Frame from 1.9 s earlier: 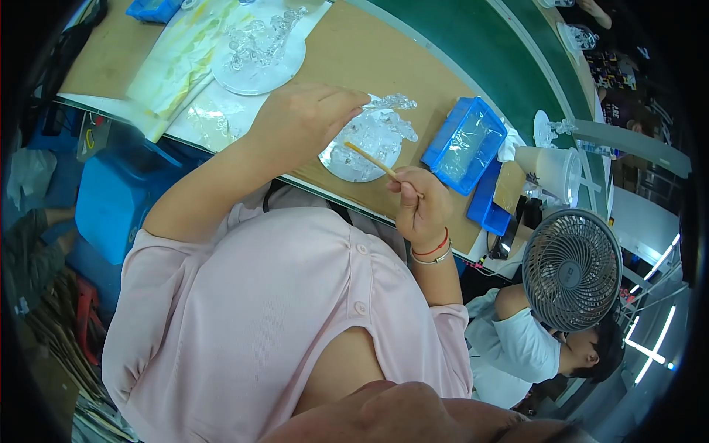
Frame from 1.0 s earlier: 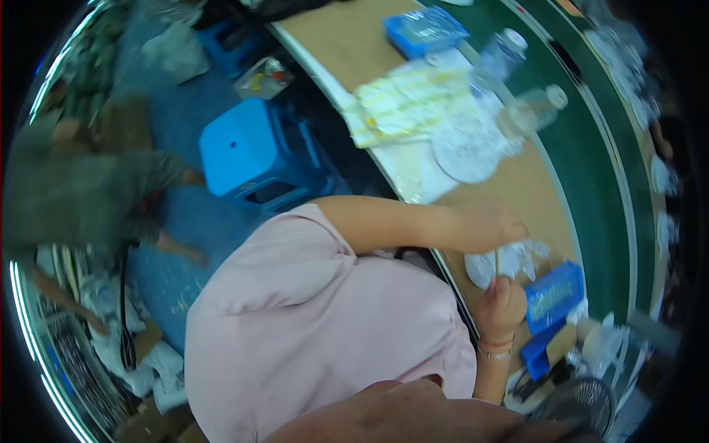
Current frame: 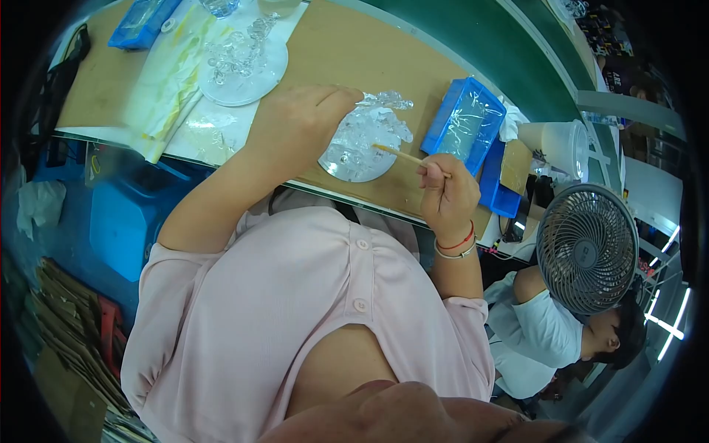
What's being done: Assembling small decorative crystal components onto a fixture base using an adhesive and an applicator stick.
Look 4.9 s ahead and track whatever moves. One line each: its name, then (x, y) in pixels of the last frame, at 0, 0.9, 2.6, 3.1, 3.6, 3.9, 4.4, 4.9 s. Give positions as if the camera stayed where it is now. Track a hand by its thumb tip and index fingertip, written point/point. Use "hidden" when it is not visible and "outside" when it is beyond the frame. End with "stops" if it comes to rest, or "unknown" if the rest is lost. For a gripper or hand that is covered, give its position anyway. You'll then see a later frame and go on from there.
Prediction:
wooden applicator stick: (408, 157) (424, 168) (425, 185) (420, 192) (472, 174) (465, 191) (438, 179) (442, 186)
crystal ornament on round base: (361, 140) (361, 137) (384, 124) (384, 124) (384, 124) (384, 124) (384, 124) (386, 131)
crystal ornament on round base: hidden hidden hidden hidden hidden (378, 28) (384, 42) (384, 42)
left hand: (338, 111)/(356, 97) (349, 105)/(354, 91) (380, 33)/outside outside unknown
right hand: (429, 159)/(427, 163) (446, 184)/(442, 184) (433, 205)/(435, 201) (435, 216)/(437, 212) (490, 186)/(485, 184) (489, 214)/(482, 209) (453, 188)/(451, 185) (458, 193)/(454, 189)

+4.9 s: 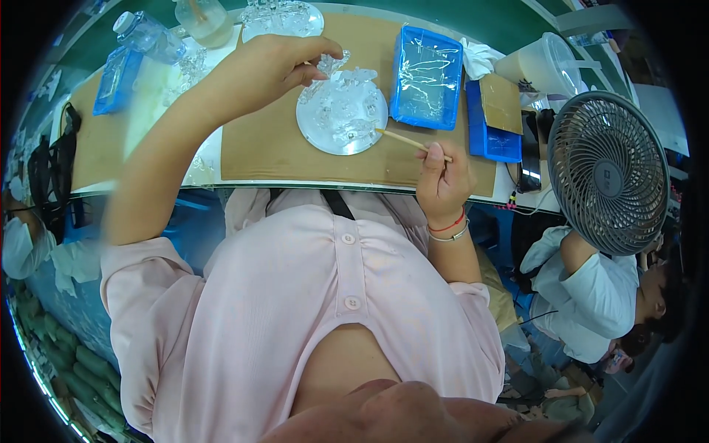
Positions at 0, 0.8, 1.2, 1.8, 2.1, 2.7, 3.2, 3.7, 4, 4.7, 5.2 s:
wooden applicator stick: (412, 143) (396, 159) (396, 159) (387, 157) (395, 160) (375, 173) (392, 170) (447, 121) (443, 134) (391, 148) (389, 143)
crystal ornament on round base: (341, 107) (332, 119) (332, 119) (340, 111) (337, 111) (334, 119) (338, 120) (331, 105) (328, 105) (333, 110) (336, 112)
left hand: (314, 72)/(339, 53) (307, 114)/(312, 90) (311, 116)/(312, 91) (322, 110)/(319, 88) (318, 114)/(319, 76) (303, 129)/(306, 109) (320, 142)/(319, 126) (330, 128)/(318, 114) (323, 135)/(311, 124) (315, 125)/(315, 102) (324, 130)/(319, 112)
right hand: (431, 145)/(428, 143) (425, 164)/(422, 159) (423, 169)/(420, 165) (410, 175)/(408, 169) (420, 175)/(417, 171) (401, 189)/(399, 185) (422, 190)/(421, 183) (477, 128)/(471, 126) (482, 152)/(473, 146) (415, 149)/(414, 148) (413, 158)/(410, 156)

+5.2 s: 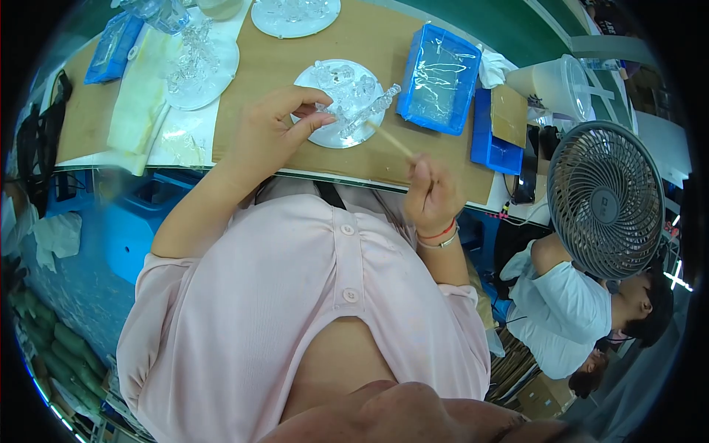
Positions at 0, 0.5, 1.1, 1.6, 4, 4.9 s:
wooden applicator stick: (394, 143) (372, 159) (379, 168) (358, 172) (492, 181) (455, 119)
crystal ornament on round base: (340, 103) (343, 108) (347, 113) (350, 113) (507, 19) (507, 19)
crystal ornament on round base: hidden hidden hidden hidden outside (330, 103)
left hand: (328, 121)/(325, 102) (330, 127)/(331, 109) (351, 134)/(345, 121) (348, 136)/(347, 123) unknown
right hand: (418, 161)/(414, 159) (391, 178)/(390, 176) (409, 187)/(407, 184) (379, 195)/(379, 191) (519, 253)/(521, 226) (475, 118)/(473, 118)

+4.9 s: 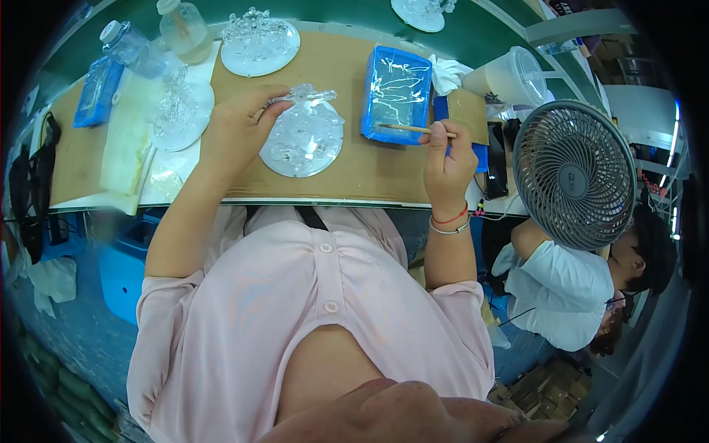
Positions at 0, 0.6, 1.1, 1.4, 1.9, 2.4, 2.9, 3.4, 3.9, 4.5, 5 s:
wooden applicator stick: (415, 130) (429, 141) (364, 156) (352, 157) (339, 158) (328, 147) (319, 148) (305, 140) (391, 168) (408, 161) (309, 150)
left hand: (288, 105)/(285, 89) (289, 109)/(287, 95) (296, 110)/(297, 93) (295, 109)/(297, 95) (299, 108)/(297, 97) (299, 108)/(296, 99) (302, 107)/(297, 101) (304, 109)/(299, 99) (299, 109)/(295, 99) (294, 108)/(292, 97) (301, 109)/(296, 99)
right hand: (433, 125)/(433, 125) (456, 149)/(454, 149) (380, 161)/(384, 160) (364, 163)/(369, 162) (361, 172)/(364, 168) (346, 152)/(349, 147) (333, 155)/(336, 155) (308, 156)/(312, 151) (431, 193)/(426, 190) (446, 187)/(444, 178) (316, 170)/(316, 168)

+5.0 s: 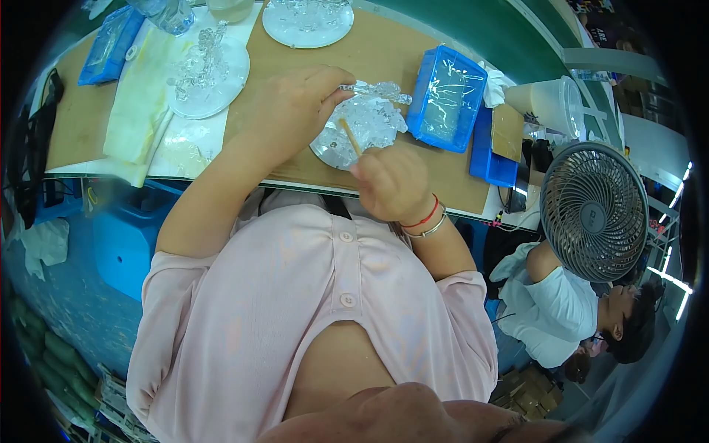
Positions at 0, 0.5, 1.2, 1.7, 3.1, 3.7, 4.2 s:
wooden applicator stick: (353, 142) (373, 114) (393, 157) (388, 162) (433, 145) (418, 156) (412, 165)
crystal ornament on round base: (357, 126) (352, 129) (360, 127) (363, 126) (367, 128) (366, 124) (369, 115)
left hand: (350, 95)/(347, 83) (348, 95)/(348, 83) (343, 93)/(343, 81) (344, 94)/(349, 75) (344, 94)/(348, 81) (331, 93)/(332, 82) (320, 94)/(327, 72)
right hand: (357, 164)/(359, 163) (378, 123)/(382, 121) (405, 170)/(409, 168) (405, 180)/(408, 176) (444, 146)/(444, 144) (433, 172)/(433, 171) (428, 179)/(431, 177)

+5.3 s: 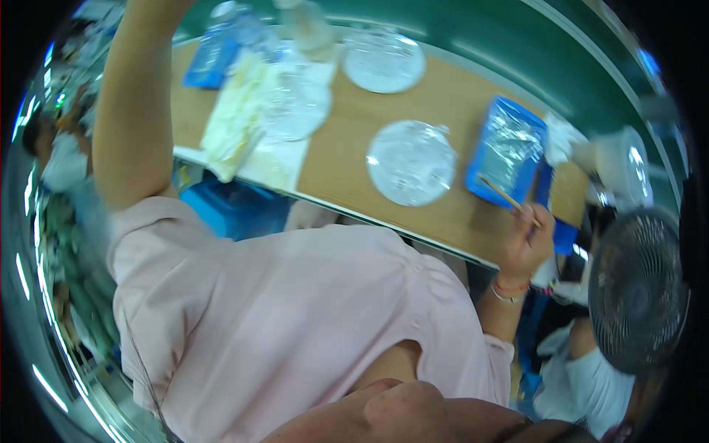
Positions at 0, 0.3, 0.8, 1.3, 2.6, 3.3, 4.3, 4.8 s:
wooden applicator stick: (508, 198) (515, 201) (521, 221) (454, 217) (463, 209) (469, 206) (440, 231) (442, 227)
crystal ornament on round base: (411, 162) (411, 162) (411, 162) (411, 162) (416, 164) (410, 166) (408, 175) (398, 177)
crystal ornament on round base: hidden (158, 52) (166, 115) (166, 125) stops
right hand: (525, 207)/(528, 205) (532, 210)/(533, 208) (548, 251)/(547, 242) (467, 231)/(471, 226) (473, 222)/(475, 220) (483, 216)/(484, 214) (450, 249)/(452, 251) (457, 245)/(458, 246)

